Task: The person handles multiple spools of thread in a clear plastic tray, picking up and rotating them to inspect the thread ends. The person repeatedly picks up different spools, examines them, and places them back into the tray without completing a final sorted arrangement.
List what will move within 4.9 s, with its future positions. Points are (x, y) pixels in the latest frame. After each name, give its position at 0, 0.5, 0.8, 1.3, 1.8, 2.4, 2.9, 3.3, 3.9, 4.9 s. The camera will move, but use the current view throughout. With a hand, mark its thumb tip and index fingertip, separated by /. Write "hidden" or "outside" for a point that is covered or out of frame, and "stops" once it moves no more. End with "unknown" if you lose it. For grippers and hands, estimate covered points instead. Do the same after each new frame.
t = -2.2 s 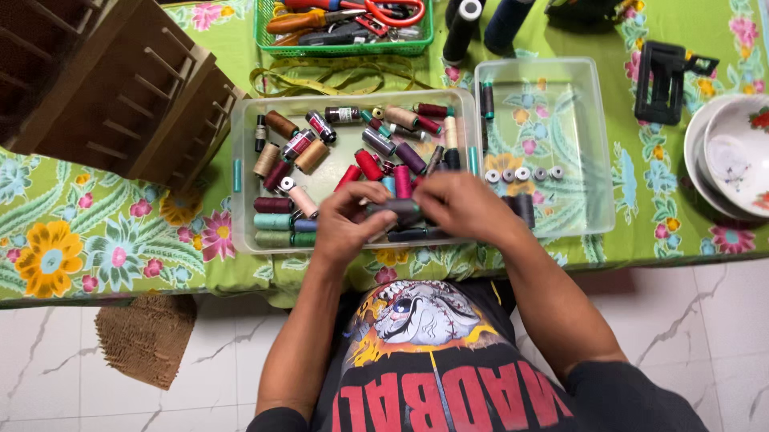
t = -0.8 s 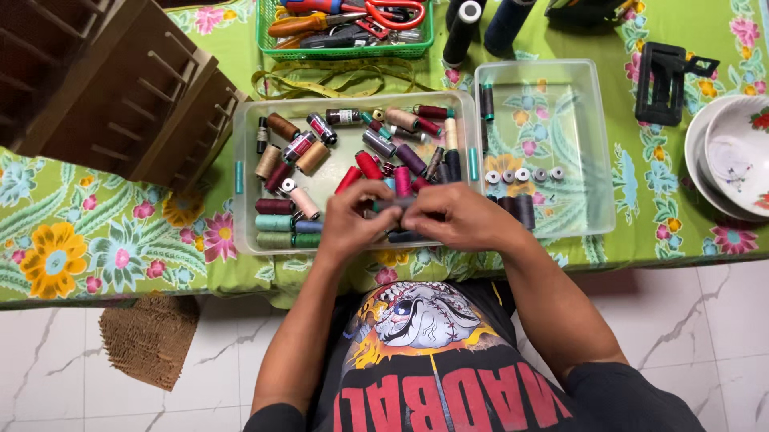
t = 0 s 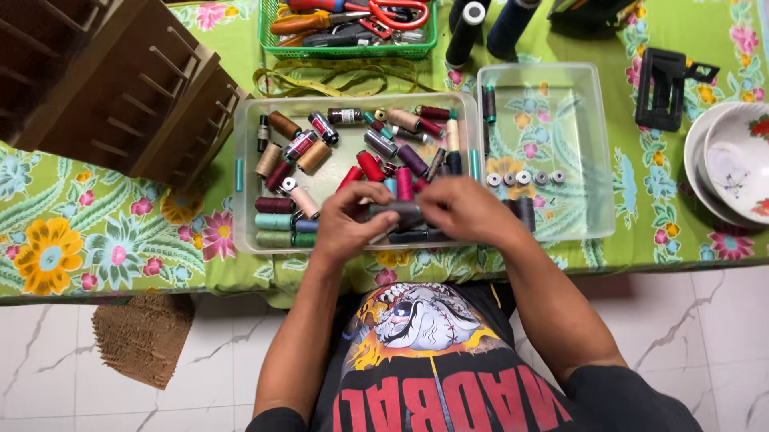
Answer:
right hand: (422, 211)/(422, 210) (412, 215)/(410, 210) (411, 218)/(408, 213) (418, 217)/(422, 217) (415, 224)/(411, 218) (419, 229)/(415, 224) (419, 206)/(420, 201) (417, 222)/(416, 216) (422, 213)/(425, 212) (420, 215)/(421, 213)

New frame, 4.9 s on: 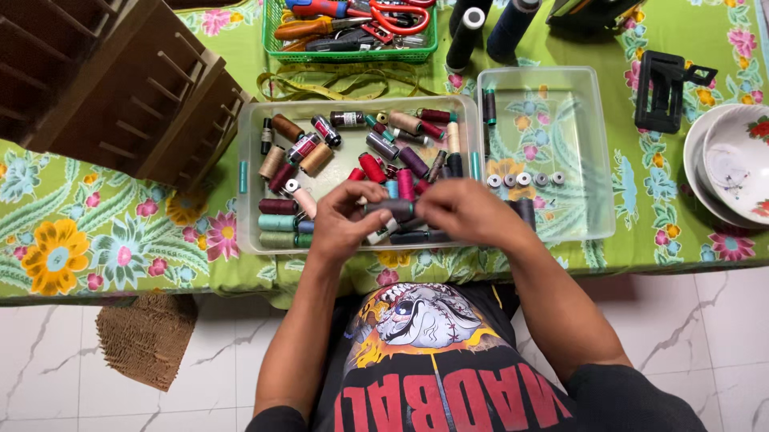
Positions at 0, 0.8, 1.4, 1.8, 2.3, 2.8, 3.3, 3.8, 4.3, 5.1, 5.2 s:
dark gray thread spool: (392, 211) (395, 216) (397, 207) (400, 221) (393, 209) (401, 222) (391, 208) (402, 219) (393, 209) (405, 225) (395, 215)
left hand: (391, 216)/(378, 200) (398, 221)/(390, 207) (396, 215)/(387, 201) (402, 227)/(392, 212) (394, 216)/(381, 198) (403, 230)/(397, 213) (390, 213)/(378, 197) (400, 225)/(391, 210) (394, 217)/(383, 200) (400, 230)/(392, 213) (391, 219)/(379, 203)
right hand: (420, 215)/(421, 214) (414, 222)/(412, 215) (417, 243)/(416, 237) (415, 218)/(412, 217) (417, 232)/(416, 228) (416, 223)/(413, 219) (423, 223)/(420, 222) (418, 216)/(417, 212) (416, 238)/(417, 233) (423, 209)/(421, 204) (425, 228)/(422, 225)

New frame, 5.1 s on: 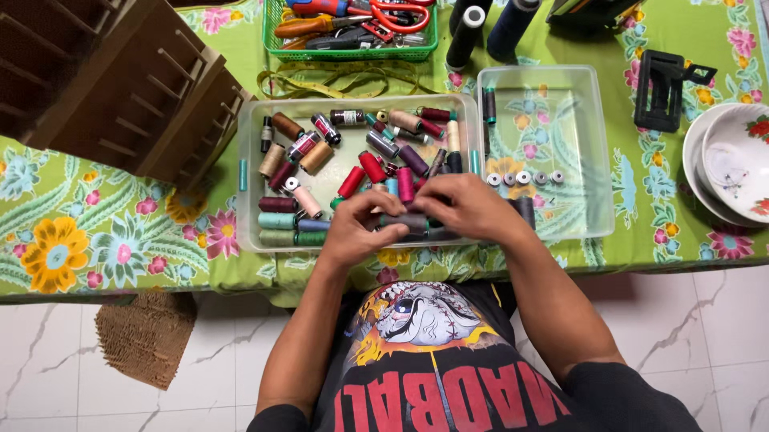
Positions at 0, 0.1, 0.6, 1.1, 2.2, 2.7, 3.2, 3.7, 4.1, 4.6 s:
dark gray thread spool: (405, 223) (395, 214) (393, 214) (397, 214) (407, 215) (407, 211) (408, 215) (409, 211) (406, 209) (446, 198)
left hand: (399, 229)/(391, 211) (391, 218)/(379, 202) (387, 220)/(376, 201) (402, 222)/(392, 206) (401, 221)/(389, 203) (404, 218)/(392, 201) (404, 219)/(393, 201) (409, 217)/(399, 202) (409, 218)/(403, 199) (447, 211)/(451, 188)
right hand: (422, 208)/(421, 203) (425, 227)/(422, 224) (418, 224)/(420, 220) (416, 218)/(415, 213) (425, 203)/(427, 201) (423, 249)/(422, 242) (430, 212)/(429, 212) (424, 212)/(434, 203) (422, 215)/(420, 203) (456, 210)/(459, 193)

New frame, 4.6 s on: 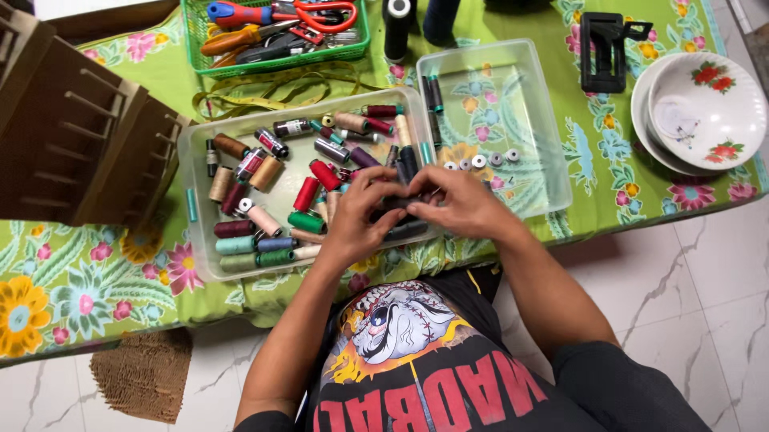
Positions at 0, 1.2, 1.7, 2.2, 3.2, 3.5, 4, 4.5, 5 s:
dark gray thread spool: (395, 202) (450, 125) (433, 127) stops
left hand: (403, 214)/(402, 190) (368, 194)/(364, 179) (312, 214)/(308, 200) (266, 217)/(259, 206) (234, 225)/(234, 212) (220, 223)/(219, 213) (236, 219)/(231, 208) (242, 216)/(238, 207) (295, 207)/(288, 190)
right hand: (413, 210)/(414, 193) (448, 131)/(464, 117) (376, 181)/(377, 176) (326, 189)/(329, 184) (273, 194)/(266, 190) (257, 208)/(257, 207) (266, 198)/(266, 196) (265, 200)/(265, 197) (305, 203)/(287, 190)

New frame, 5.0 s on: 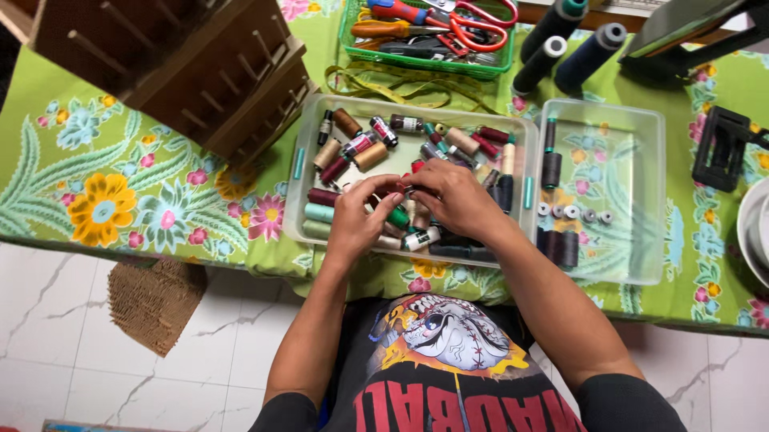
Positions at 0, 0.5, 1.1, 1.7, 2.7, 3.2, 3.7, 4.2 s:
small metal bobbin: hidden (432, 199) (431, 197) (428, 196) (419, 196) (429, 205) (421, 197) (415, 201)
left hand: (400, 197)/(398, 179) (433, 200)/(428, 197) (434, 199)/(438, 184) (431, 206)/(437, 187) (425, 201)/(428, 185) (429, 210)/(438, 195) (427, 201)/(429, 184) (420, 208)/(424, 191)
right hand: (414, 196)/(403, 180) (446, 206)/(435, 184) (433, 220)/(431, 211) (472, 207)/(468, 211) (473, 211)/(471, 199) (456, 198)/(451, 198) (472, 203)/(469, 208) (487, 190)/(485, 195)

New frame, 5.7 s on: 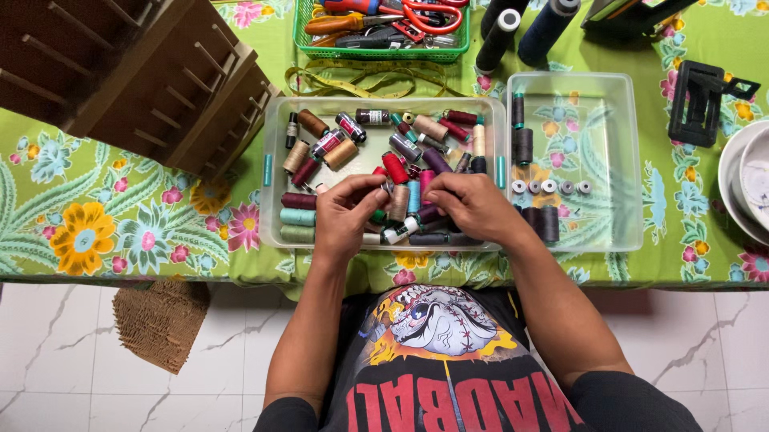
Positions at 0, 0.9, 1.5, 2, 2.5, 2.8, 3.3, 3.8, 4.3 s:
small metal bobbin: (386, 188) (390, 192) (398, 189) (402, 195) (393, 192) (409, 198) (387, 188) (408, 201) (387, 191)
left hand: (382, 193)/(382, 178) (384, 197)/(388, 182) (393, 196)/(398, 181) (395, 201)/(399, 186) (388, 197)/(391, 181) (405, 203)/(409, 187) (380, 194)/(383, 181) (401, 205)/(405, 190) (381, 197)/(384, 181)
right hand: (431, 196)/(427, 196) (439, 189)/(438, 187) (421, 205)/(420, 204) (425, 214)/(421, 161) (456, 184)/(461, 183) (419, 217)/(413, 164) (460, 187)/(460, 187) (415, 212)/(410, 192) (438, 197)/(437, 155)

